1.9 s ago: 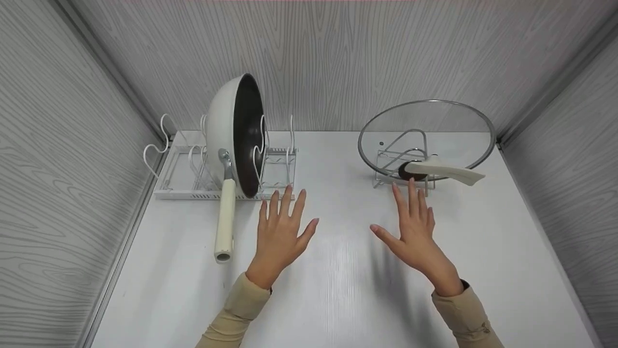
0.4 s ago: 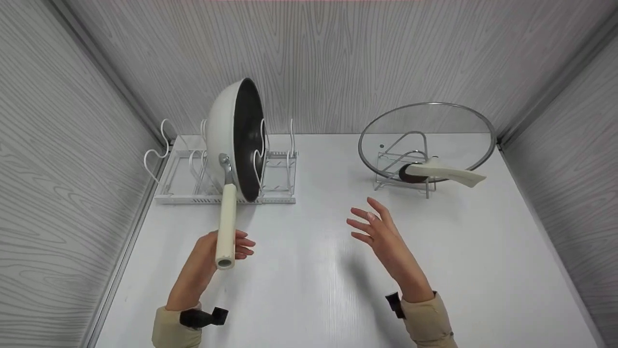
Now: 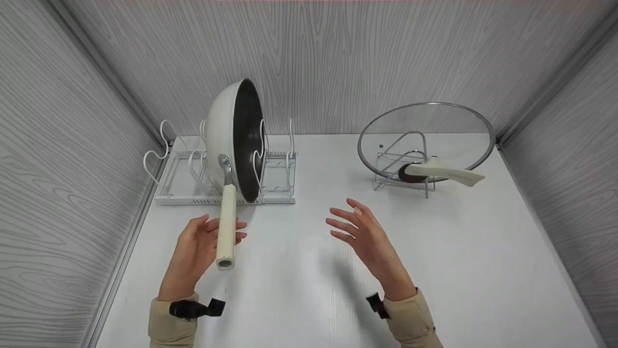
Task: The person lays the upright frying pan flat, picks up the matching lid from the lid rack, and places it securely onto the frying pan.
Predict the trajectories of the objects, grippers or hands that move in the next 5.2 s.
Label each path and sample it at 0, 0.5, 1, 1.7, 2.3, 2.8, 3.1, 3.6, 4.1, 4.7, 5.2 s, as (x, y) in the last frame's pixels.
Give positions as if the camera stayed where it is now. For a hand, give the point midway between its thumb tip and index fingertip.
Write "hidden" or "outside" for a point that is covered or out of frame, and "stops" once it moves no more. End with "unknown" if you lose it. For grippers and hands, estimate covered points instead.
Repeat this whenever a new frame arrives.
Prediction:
left hand: (217, 211) (217, 198) (220, 194) (229, 188) (229, 184) (235, 180) (236, 179) (235, 185) (234, 190) stops
right hand: (346, 201) (310, 206) (274, 214) (229, 221) (220, 220) (206, 223) (204, 221) (206, 220) (208, 227) stops

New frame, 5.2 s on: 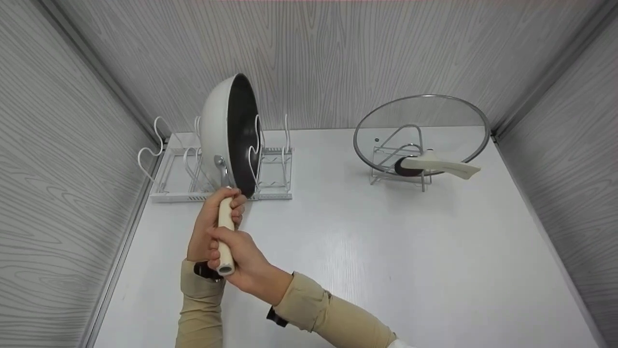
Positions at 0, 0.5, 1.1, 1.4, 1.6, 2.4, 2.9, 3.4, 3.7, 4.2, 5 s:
cream frying pan with dark interior: (229, 140) (230, 141) (230, 140) (230, 140) (230, 141) (227, 137) (226, 134) (226, 131) (227, 131) (224, 125) (218, 114)
right hand: (206, 227) (204, 232) (209, 234) (207, 234) (206, 234) (207, 239) (209, 246) (206, 244) (207, 246) (206, 251) (204, 257)

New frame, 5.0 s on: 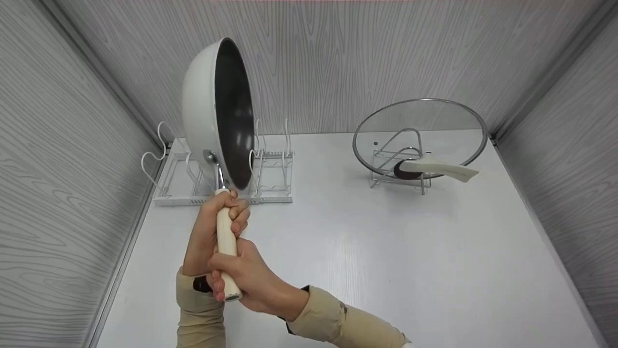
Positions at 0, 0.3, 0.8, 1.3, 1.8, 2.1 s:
cream frying pan with dark interior: (219, 119) (216, 113) (211, 106) (207, 99) (215, 93) (219, 92)

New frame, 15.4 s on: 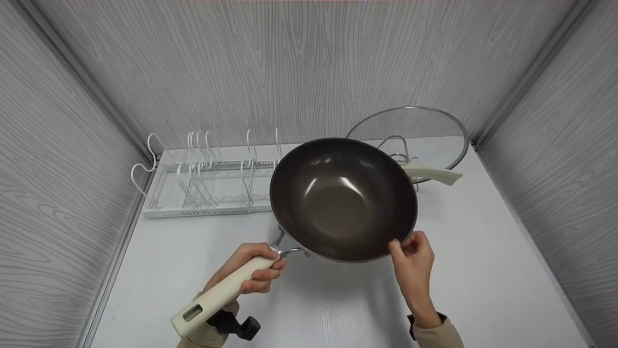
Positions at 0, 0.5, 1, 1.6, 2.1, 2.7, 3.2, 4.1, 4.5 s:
cream frying pan with dark interior: (341, 202) (344, 218) (343, 223) (342, 227) (342, 226) (338, 227) stops
left hand: (270, 258) (278, 268) (282, 268) (283, 267) (283, 265) (274, 258) (261, 251) (257, 241) (254, 240)
right hand: (395, 239) (395, 251) (393, 254) (389, 255) (388, 255) (375, 263) (364, 269) stops

